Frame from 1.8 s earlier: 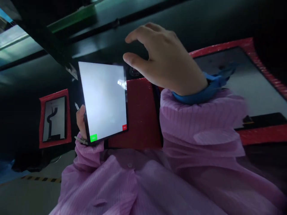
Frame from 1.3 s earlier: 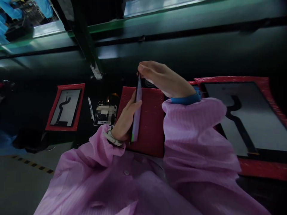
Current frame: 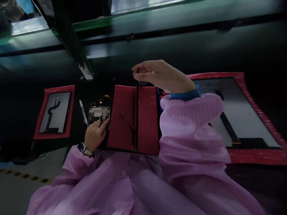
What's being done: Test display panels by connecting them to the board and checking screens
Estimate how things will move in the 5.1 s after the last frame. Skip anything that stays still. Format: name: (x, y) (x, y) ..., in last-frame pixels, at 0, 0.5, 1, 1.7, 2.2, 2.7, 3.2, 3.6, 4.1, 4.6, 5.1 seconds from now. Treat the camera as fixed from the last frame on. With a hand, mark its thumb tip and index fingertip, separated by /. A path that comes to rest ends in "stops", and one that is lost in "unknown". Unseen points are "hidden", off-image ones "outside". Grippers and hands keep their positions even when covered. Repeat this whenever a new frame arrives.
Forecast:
display panel with flex cable: (137, 112) (139, 115) (155, 113) (135, 112) (133, 110) (133, 110) (133, 110) (133, 110) (133, 110) (131, 112) (133, 114)
orange ribbon cable: (106, 98) (106, 98) (106, 98) (106, 98) (108, 95) (101, 100) (107, 108) (111, 110) (110, 110) (92, 87) (101, 93)
left hand: (104, 127)/(109, 119) (111, 135)/(115, 124) (115, 136)/(115, 125) (112, 133)/(115, 123) (112, 98)/(113, 84) (107, 100)/(106, 98) (112, 109)/(112, 110) (113, 110)/(114, 113) (114, 109)/(114, 112) (113, 108)/(105, 91) (127, 137)/(125, 119)
right hand: (133, 78)/(130, 74) (138, 77)/(134, 73) (163, 84)/(171, 64) (146, 92)/(147, 83) (115, 102)/(118, 92) (118, 102)/(112, 94) (114, 109)/(114, 112) (115, 112)/(116, 113) (114, 111)/(115, 113) (147, 88)/(142, 85) (144, 85)/(143, 90)

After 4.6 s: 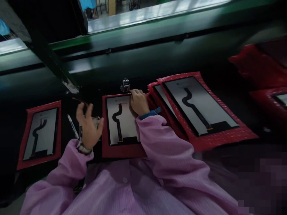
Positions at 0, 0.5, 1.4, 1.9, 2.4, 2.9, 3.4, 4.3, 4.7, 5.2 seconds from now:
display panel with flex cable: (122, 119) (124, 121) (130, 123) (45, 127) (40, 129) stops
red bubble-wrap sleeve: (123, 126) (125, 127) (129, 131) (47, 135) (41, 135) stops
display panel on red bubble-wrap sleeve: (199, 105) (199, 105) (199, 105) (199, 105) (199, 105) (199, 105) (199, 105) (197, 99) (195, 124) (134, 125)
orange ribbon cable: (80, 102) (89, 105) stops
left hand: (103, 119)/(92, 105) (122, 146)/(117, 128) (120, 140)/(118, 138) (30, 140)/(28, 137) (15, 141)/(17, 140) (121, 148)/(126, 144) (118, 145)/(123, 141) (156, 144)/(157, 146) (171, 128)/(171, 126) (127, 137)/(121, 131)
right hand: (131, 96)/(127, 93) (128, 93)/(128, 97) (140, 86)/(145, 96) (126, 98)/(126, 100) (123, 100)/(125, 95) (122, 88)/(122, 79) (128, 86)/(129, 71) (193, 134)/(189, 131) (173, 152)/(165, 153) (162, 150)/(160, 143)

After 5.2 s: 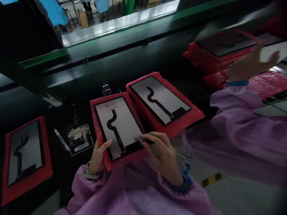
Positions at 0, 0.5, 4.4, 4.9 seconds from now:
display panel on red bubble-wrap sleeve: (120, 127) (114, 126) (113, 121) (113, 121)
left hand: (114, 139)/(109, 134) (103, 142)/(97, 134) (133, 185)/(135, 189) (137, 195)/(137, 189)
right hand: (145, 143)/(142, 138) (134, 134)/(133, 123) unknown

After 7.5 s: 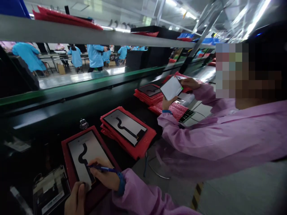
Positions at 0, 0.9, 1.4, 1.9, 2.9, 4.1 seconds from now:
blue pen: (103, 169) (117, 168) (113, 170) (163, 138) (157, 147) (109, 157)
left hand: (83, 182)/(87, 186) (85, 185)/(91, 190) (86, 184)/(91, 190) (84, 181)/(88, 188) (92, 191)/(95, 191) (76, 187)/(79, 180)
right hand: (90, 169)/(89, 168) (102, 167)/(110, 175) (99, 170)/(107, 177) (141, 130)/(145, 132) (142, 148)/(142, 152) (95, 159)/(87, 163)

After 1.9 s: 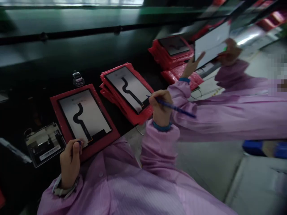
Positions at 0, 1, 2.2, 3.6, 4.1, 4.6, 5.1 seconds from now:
blue pen: (173, 107) (163, 117) (106, 123) (97, 100) stops
orange ribbon cable: (33, 112) (33, 112) (33, 112) (28, 116) (53, 123) (64, 127) (66, 127)
left hand: (78, 142)/(82, 144) (86, 150)/(89, 148) (68, 150)/(71, 143) (24, 113)/(35, 113) (55, 119)/(59, 125) (66, 125)/(68, 129) (68, 125)/(69, 129)
right hand: (149, 96)/(152, 99) (151, 118)/(144, 120) (89, 125)/(80, 128) (81, 124)/(68, 108) (71, 119)/(77, 128) (73, 123)/(76, 128) (72, 125)/(76, 129)

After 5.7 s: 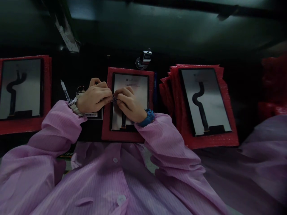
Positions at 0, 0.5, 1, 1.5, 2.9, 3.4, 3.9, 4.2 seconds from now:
orange ribbon cable: (108, 97) (108, 97) (105, 99) (103, 100) (93, 90) stops
left hand: (112, 98)/(109, 102) (112, 98)/(108, 102) (111, 102)/(107, 103) (109, 102)/(108, 102) (94, 118)/(96, 108) (89, 118)/(96, 106) (92, 116)/(99, 105) (91, 115)/(97, 104)
right hand: (117, 100)/(116, 105) (116, 100)/(114, 105) (112, 102)/(111, 106) (110, 103)/(109, 106) (128, 87)/(123, 83) (129, 87)/(124, 84) (136, 85)/(131, 82) (146, 100)/(142, 96)

